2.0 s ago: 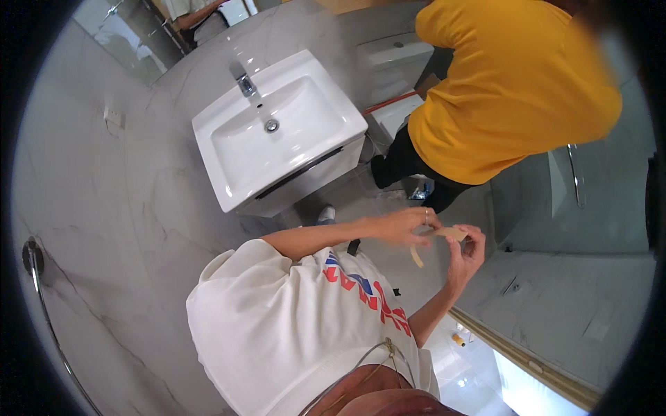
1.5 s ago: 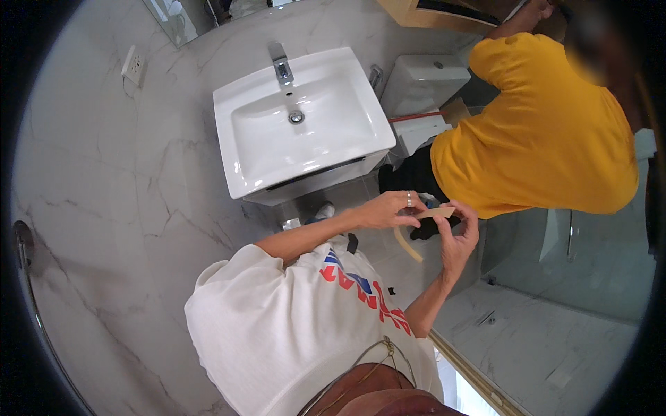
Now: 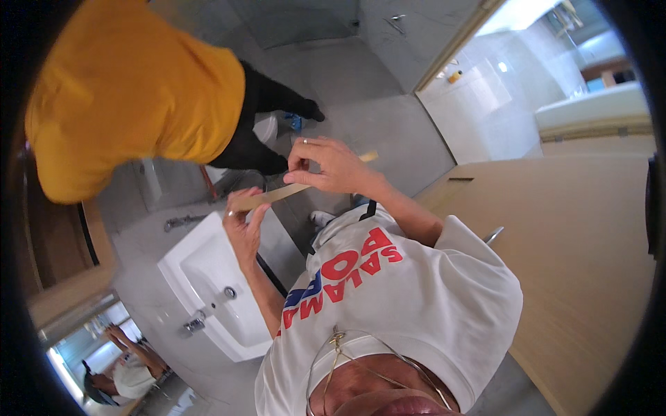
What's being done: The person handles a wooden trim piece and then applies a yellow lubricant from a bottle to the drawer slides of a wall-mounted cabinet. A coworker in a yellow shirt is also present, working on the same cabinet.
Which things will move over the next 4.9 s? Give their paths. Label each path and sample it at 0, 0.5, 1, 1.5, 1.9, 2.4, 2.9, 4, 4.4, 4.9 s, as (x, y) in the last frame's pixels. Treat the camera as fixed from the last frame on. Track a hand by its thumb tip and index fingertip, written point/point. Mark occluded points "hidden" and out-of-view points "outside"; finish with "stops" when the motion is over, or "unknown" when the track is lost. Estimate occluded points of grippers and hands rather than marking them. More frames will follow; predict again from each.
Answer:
thin wood-colored trim strip: (291, 189) (407, 104) (454, 74) (501, 56) (526, 82) (516, 125) (491, 155) (487, 146) stops
left hand: (265, 206)/(254, 194) (382, 111)/(377, 93) (441, 77)/(442, 64) (478, 56)/(485, 37) (469, 79)/(466, 68) (451, 102)/(445, 99) (455, 105)/(454, 102) (459, 106)/(458, 104) (469, 94)/(466, 94) (464, 95)/(459, 93)
right hand: (289, 185)/(295, 168) (387, 121)/(381, 87) (431, 80)/(433, 72) (494, 57)/(497, 56) (518, 76)/(519, 78) (516, 123)/(514, 128) (498, 156)/(497, 164) (468, 106)/(467, 109) (493, 123)/(492, 127) (486, 95)/(484, 100)

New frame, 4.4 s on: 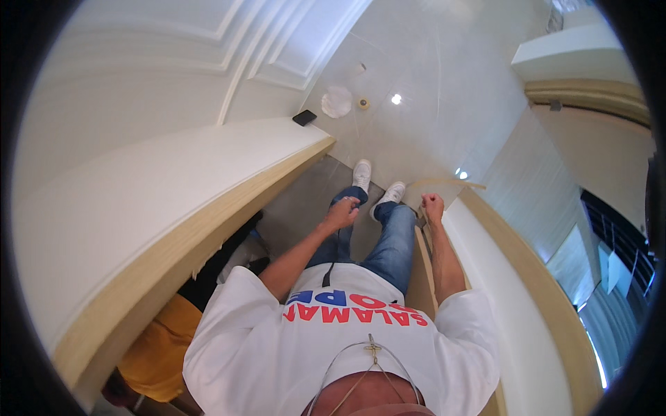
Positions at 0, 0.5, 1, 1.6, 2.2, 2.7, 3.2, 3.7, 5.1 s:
left hand: (356, 211)/(357, 202) (344, 227)/(341, 219) (341, 247)/(341, 242) (306, 256)/(304, 252) (318, 264)/(318, 259) (320, 269)/(322, 264) (313, 257)/(314, 253) (315, 259)/(316, 255) (323, 269)/(324, 264)
right hand: (423, 193)/(423, 196) (387, 191)/(387, 197) (421, 213)/(427, 216) (317, 217)/(320, 216) (318, 194)/(325, 197) (334, 215)/(340, 217) (330, 215)/(335, 216) (334, 214)/(339, 215) (362, 203)/(365, 203)

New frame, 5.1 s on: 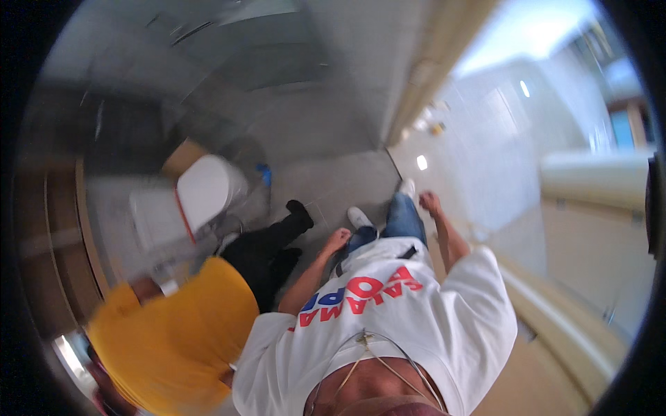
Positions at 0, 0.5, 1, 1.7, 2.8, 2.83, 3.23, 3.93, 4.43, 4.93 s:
bottle of yellow liquid with black cap: (437, 129) (437, 129) (437, 129) (442, 174) (359, 139) (353, 133) (315, 105) (317, 116) (310, 109) (209, 62)
left hand: (349, 233)/(349, 230) (390, 208)/(389, 207) (433, 199)/(433, 193) (429, 194)/(427, 189) (364, 149)/(349, 135) (362, 144)/(346, 132) (333, 109)/(316, 104) (334, 112)/(308, 102) (328, 101)/(295, 92) (260, 138)/(241, 138)
right hand: (417, 192)/(417, 195) (427, 178)/(426, 180) (437, 136)/(443, 131) (443, 173)/(447, 174) (358, 133)/(355, 118) (353, 129)/(349, 114) (336, 96)/(331, 85) (332, 101)/(317, 117) (319, 84)/(303, 103) (203, 45)/(196, 60)

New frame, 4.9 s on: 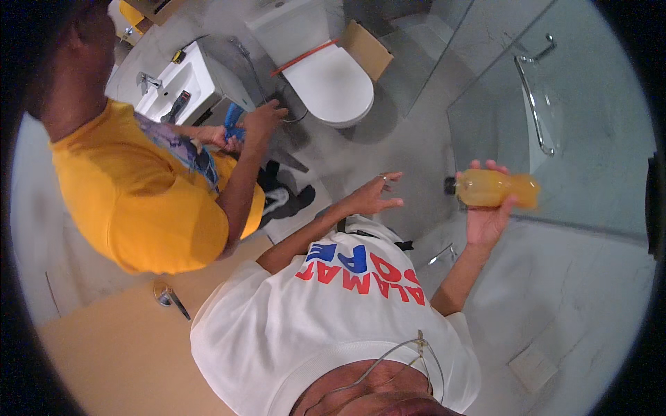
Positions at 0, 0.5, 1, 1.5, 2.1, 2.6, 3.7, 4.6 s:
bottle of yellow liquid with black cap: (494, 189) (509, 87) (444, 63) (414, 57) (421, 39) (433, 24) hidden hidden
left hand: (400, 205)/(400, 174) (373, 147)/(367, 133) (388, 103)/(379, 97) (390, 104)/(380, 103) (386, 103)/(375, 103) (377, 114)/(369, 110) outside outside
right hand: (516, 200)/(502, 169) (521, 90)/(513, 76) (441, 64)/(437, 61) (415, 56)/(403, 62) (422, 40)/(413, 41) (432, 24)/(429, 22) unknown

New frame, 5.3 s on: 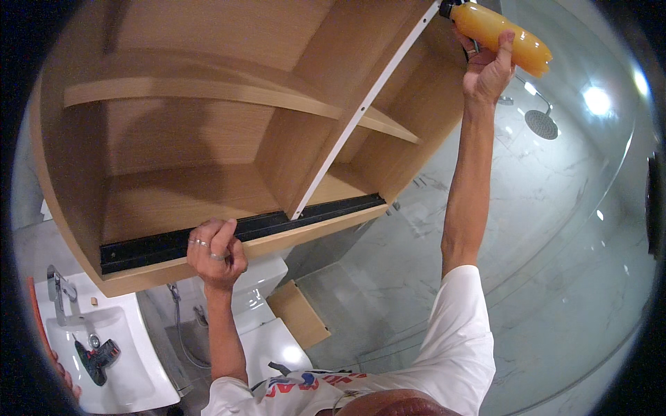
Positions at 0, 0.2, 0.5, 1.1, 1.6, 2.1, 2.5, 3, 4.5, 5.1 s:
bottle of yellow liquid with black cap: (499, 36) (495, 36) (499, 34) (498, 31) (499, 34) (494, 44) (486, 53) (472, 69) (470, 71) (453, 94)
right hand: (508, 35)/(504, 28) (495, 32)/(495, 29) (495, 29)/(500, 26) (493, 27)/(494, 22) (493, 25)/(502, 23) (492, 42)/(498, 38) (481, 48)/(487, 42) (464, 58)/(473, 45) (462, 63)/(471, 50) (443, 84)/(460, 69)

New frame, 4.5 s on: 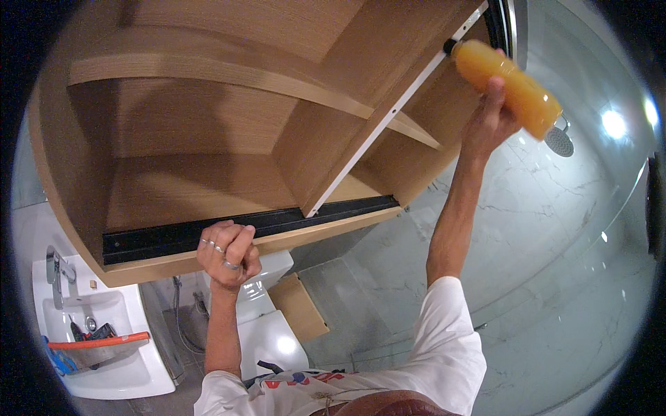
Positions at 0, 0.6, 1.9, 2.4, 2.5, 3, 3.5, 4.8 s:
bottle of yellow liquid with black cap: (505, 86) (486, 107) (486, 112) (461, 133) (473, 119) (453, 144) (437, 159) (431, 165)
right hand: (499, 77)/(507, 65) (478, 96)/(494, 82) (472, 111)/(490, 93) (448, 125)/(467, 100) (462, 115)/(476, 93) (432, 144)/(455, 112) (412, 160)/(437, 128) (411, 163)/(433, 137)

